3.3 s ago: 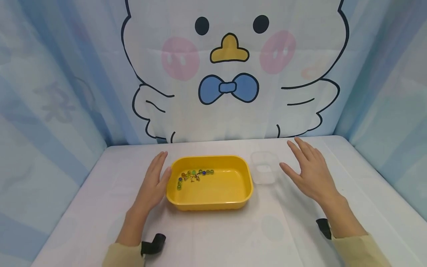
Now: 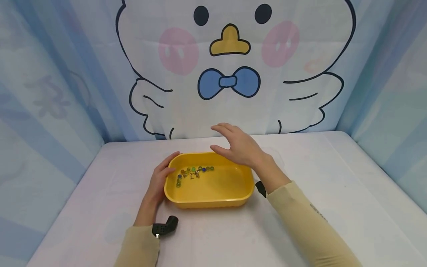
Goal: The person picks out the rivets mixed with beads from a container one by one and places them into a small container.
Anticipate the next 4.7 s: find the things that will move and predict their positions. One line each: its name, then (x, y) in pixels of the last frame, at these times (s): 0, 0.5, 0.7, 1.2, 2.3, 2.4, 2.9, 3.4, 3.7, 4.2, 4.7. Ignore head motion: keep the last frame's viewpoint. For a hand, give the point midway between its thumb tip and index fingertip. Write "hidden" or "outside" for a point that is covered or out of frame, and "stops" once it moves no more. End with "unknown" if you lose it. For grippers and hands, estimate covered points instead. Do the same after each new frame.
right hand: (213, 138) (207, 135) (202, 143) (196, 151) (197, 168) (197, 169) (199, 175) (199, 179) (198, 181) (199, 182) (201, 183)

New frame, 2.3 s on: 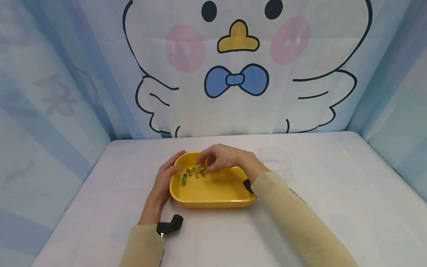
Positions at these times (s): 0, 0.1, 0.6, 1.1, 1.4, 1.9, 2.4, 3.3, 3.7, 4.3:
right hand: (203, 168) (203, 169) (205, 175) (205, 179) (204, 180) (205, 182) (207, 183) (203, 180) (203, 176) (206, 166)

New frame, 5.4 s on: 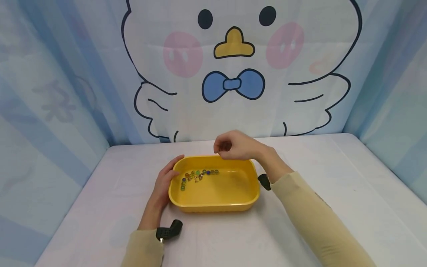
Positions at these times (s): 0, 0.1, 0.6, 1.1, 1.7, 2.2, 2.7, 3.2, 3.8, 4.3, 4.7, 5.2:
small metal rivet: (218, 154) (219, 153) (230, 150) (244, 149) (258, 152) (267, 157) (270, 162) (268, 178) stops
right hand: (220, 154) (222, 153) (231, 151) (245, 150) (260, 152) (268, 157) (270, 158) (269, 157) (265, 152) (259, 149) (252, 148) (242, 146)

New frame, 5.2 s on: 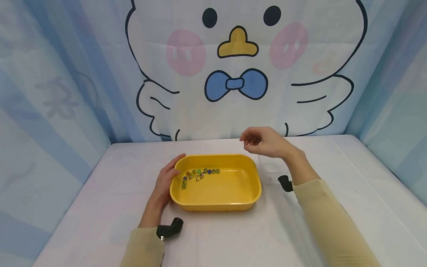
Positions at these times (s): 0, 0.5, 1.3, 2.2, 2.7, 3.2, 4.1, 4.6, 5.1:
right hand: (245, 145) (236, 144) (217, 148) (205, 166) (203, 173) (202, 175) (204, 180) stops

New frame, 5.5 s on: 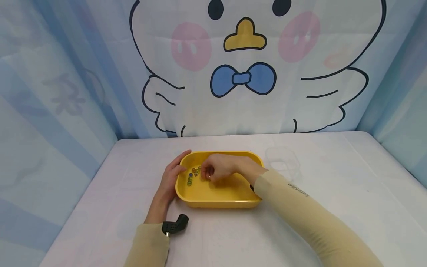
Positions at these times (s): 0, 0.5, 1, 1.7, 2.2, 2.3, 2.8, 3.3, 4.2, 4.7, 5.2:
small metal rivet: (208, 178) (206, 175) (205, 172) (207, 162) (212, 155) (212, 154) (219, 154) (227, 153) (242, 149) (254, 145) (268, 145)
right hand: (210, 179) (207, 175) (206, 170) (208, 162) (212, 155) (213, 154) (220, 154) (227, 153) (242, 150) (253, 146) (267, 145)

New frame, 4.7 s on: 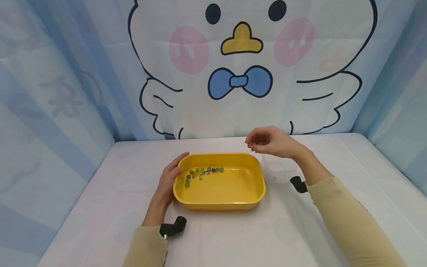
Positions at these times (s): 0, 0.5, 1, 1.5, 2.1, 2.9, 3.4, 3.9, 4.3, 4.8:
small metal rivet: (252, 146) (265, 146) (271, 153) (273, 155) (271, 178) (271, 178) (271, 178) (271, 178) hidden hidden
right hand: (250, 147) (264, 147) (269, 152) (271, 154) (270, 151) (262, 147) (254, 143) (244, 142) (235, 142) (225, 142)

